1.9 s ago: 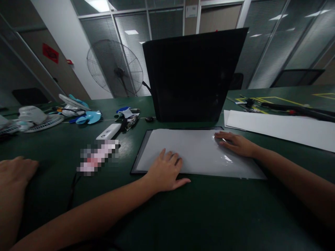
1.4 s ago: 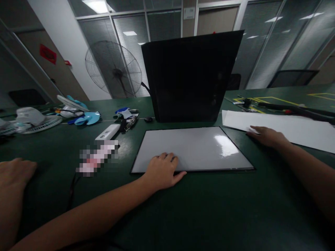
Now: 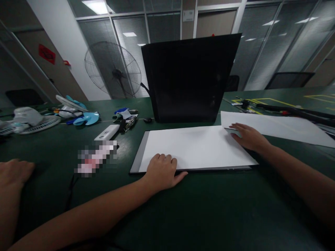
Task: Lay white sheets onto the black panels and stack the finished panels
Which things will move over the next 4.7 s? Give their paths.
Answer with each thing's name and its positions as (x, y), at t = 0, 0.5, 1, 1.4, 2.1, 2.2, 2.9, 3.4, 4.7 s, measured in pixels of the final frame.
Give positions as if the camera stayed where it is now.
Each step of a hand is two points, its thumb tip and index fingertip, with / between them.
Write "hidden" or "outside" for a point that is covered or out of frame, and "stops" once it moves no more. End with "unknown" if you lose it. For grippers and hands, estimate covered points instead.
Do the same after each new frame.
opaque white sheet: (193, 147) (188, 149) (186, 148) (150, 147) hidden hidden hidden hidden hidden
translucent white sheet: (280, 126) (280, 128) (261, 143) (208, 147) (193, 148) (192, 147) (155, 138) hidden hidden
translucent white sheet: hidden hidden (279, 125) (279, 125) (280, 130) (288, 133) (230, 149) (211, 147) (189, 148)
left hand: (186, 173)/(174, 163) (185, 170)/(173, 160) (183, 168)/(175, 159) (186, 175)/(183, 164) (185, 169)/(178, 156) (185, 170)/(177, 157) (184, 163)/(173, 154) (158, 144)/(149, 136) (153, 146)/(152, 138)
right hand: (231, 134)/(230, 127) (247, 133)/(249, 131) (222, 141)/(222, 138) (201, 160)/(193, 151) (250, 132)/(253, 130) (255, 131)/(255, 131) (203, 164)/(201, 161) (226, 137)/(234, 139) (201, 174)/(190, 155)

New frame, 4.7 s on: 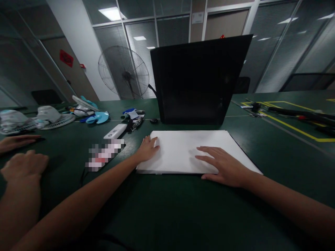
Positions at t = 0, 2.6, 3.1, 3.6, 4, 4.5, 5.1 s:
black display panel: (195, 153) hidden hidden hidden (200, 163) (200, 163) (195, 161)
glossy gray film sheet: hidden hidden hidden hidden (294, 162) (306, 160) (312, 159)
translucent white sheet: (194, 151) hidden hidden (292, 137) stops
left hand: (158, 147)/(157, 138) (161, 146)/(162, 137) (161, 146)/(160, 136) (154, 134)/(158, 135) (161, 148)/(164, 141) (157, 144)/(160, 139) (154, 142)/(156, 139)

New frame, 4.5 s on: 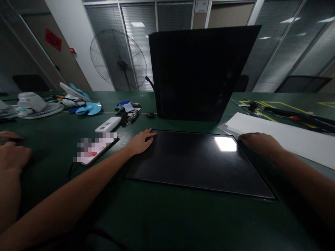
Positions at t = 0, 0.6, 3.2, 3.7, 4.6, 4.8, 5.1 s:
black display panel: (196, 160) (191, 157) (188, 159) (189, 158) (190, 157) stops
glossy gray film sheet: (298, 160) (303, 159) (170, 159) hidden hidden hidden hidden
translucent white sheet: (285, 137) (285, 137) (251, 155) (193, 157) stops
left hand: (153, 139)/(156, 134) (150, 137)/(152, 134) (154, 139)/(156, 133) (157, 143)/(154, 131) (154, 138)/(150, 129) (154, 140)/(151, 129) (155, 139)/(153, 132)
right hand: (243, 138)/(241, 137) (245, 135)/(245, 134) (212, 158)/(209, 155) (212, 157)/(206, 149) (210, 196)/(194, 164) (206, 191)/(193, 164) (218, 155)/(209, 141)

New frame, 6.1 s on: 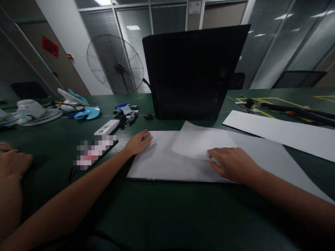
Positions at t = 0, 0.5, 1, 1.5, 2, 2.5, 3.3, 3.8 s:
opaque white sheet: (283, 132) (283, 132) (283, 132) (300, 139) (229, 153) (191, 154) (191, 153) (193, 151)
translucent white sheet: (238, 151) (196, 156) (192, 155) (189, 155) (152, 162) hidden hidden hidden
left hand: (152, 137)/(152, 135) (154, 141)/(149, 131) (149, 139)/(152, 134) (150, 139)/(152, 134) (149, 137)/(151, 134) (150, 141)/(149, 131) (147, 140)/(150, 133) (144, 135)/(150, 133)
right hand: (211, 162)/(210, 159) (205, 167)/(197, 149) (237, 133)/(234, 125) (259, 130)/(260, 130) (212, 169)/(203, 165) (200, 190)/(186, 167) (200, 186)/(189, 172) (214, 189)/(201, 180)

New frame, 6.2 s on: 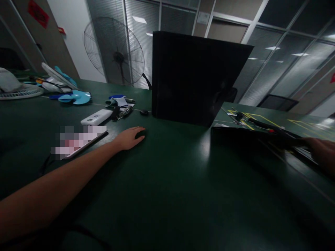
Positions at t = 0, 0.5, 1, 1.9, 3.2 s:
black display panel: hidden hidden (218, 140) (185, 158) (183, 158)
opaque white sheet: hidden (217, 123) (217, 123) (217, 123) (268, 151)

